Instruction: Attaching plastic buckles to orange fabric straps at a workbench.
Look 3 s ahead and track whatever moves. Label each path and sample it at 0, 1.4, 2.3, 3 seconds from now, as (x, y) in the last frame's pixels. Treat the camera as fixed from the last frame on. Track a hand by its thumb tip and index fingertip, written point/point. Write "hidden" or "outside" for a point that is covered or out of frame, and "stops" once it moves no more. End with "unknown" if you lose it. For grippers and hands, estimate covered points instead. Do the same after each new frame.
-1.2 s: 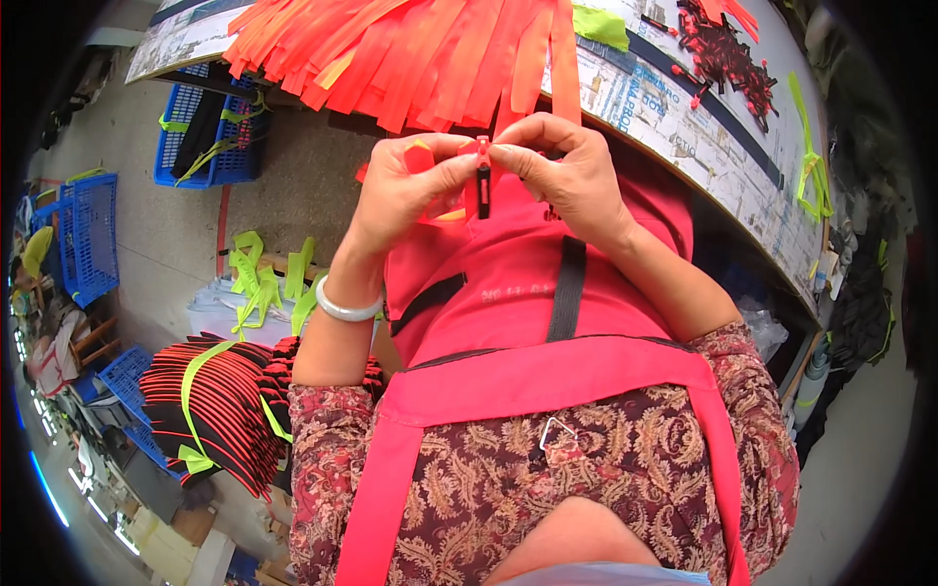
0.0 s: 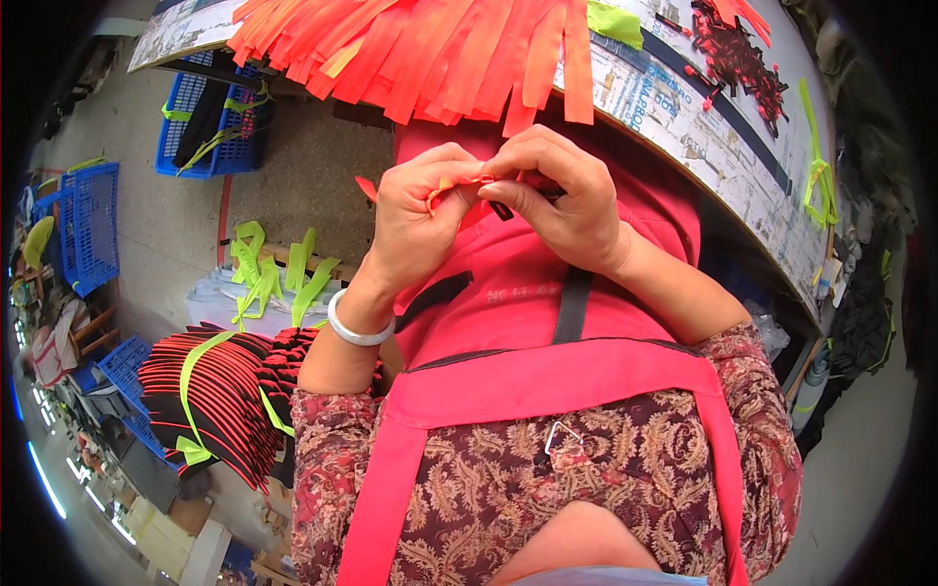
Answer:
orange fabric strap: (448, 189) (459, 168) (434, 159) (481, 33)
black and red plastic buckle: (500, 205) (492, 191) (462, 205) outside
left hand: (480, 186)/(496, 174) (491, 169)/(501, 165) (471, 157)/(471, 157) (436, 103)/(442, 96)
right hand: (492, 189)/(494, 170) (496, 174)/(500, 158) (472, 179)/(480, 165) outside

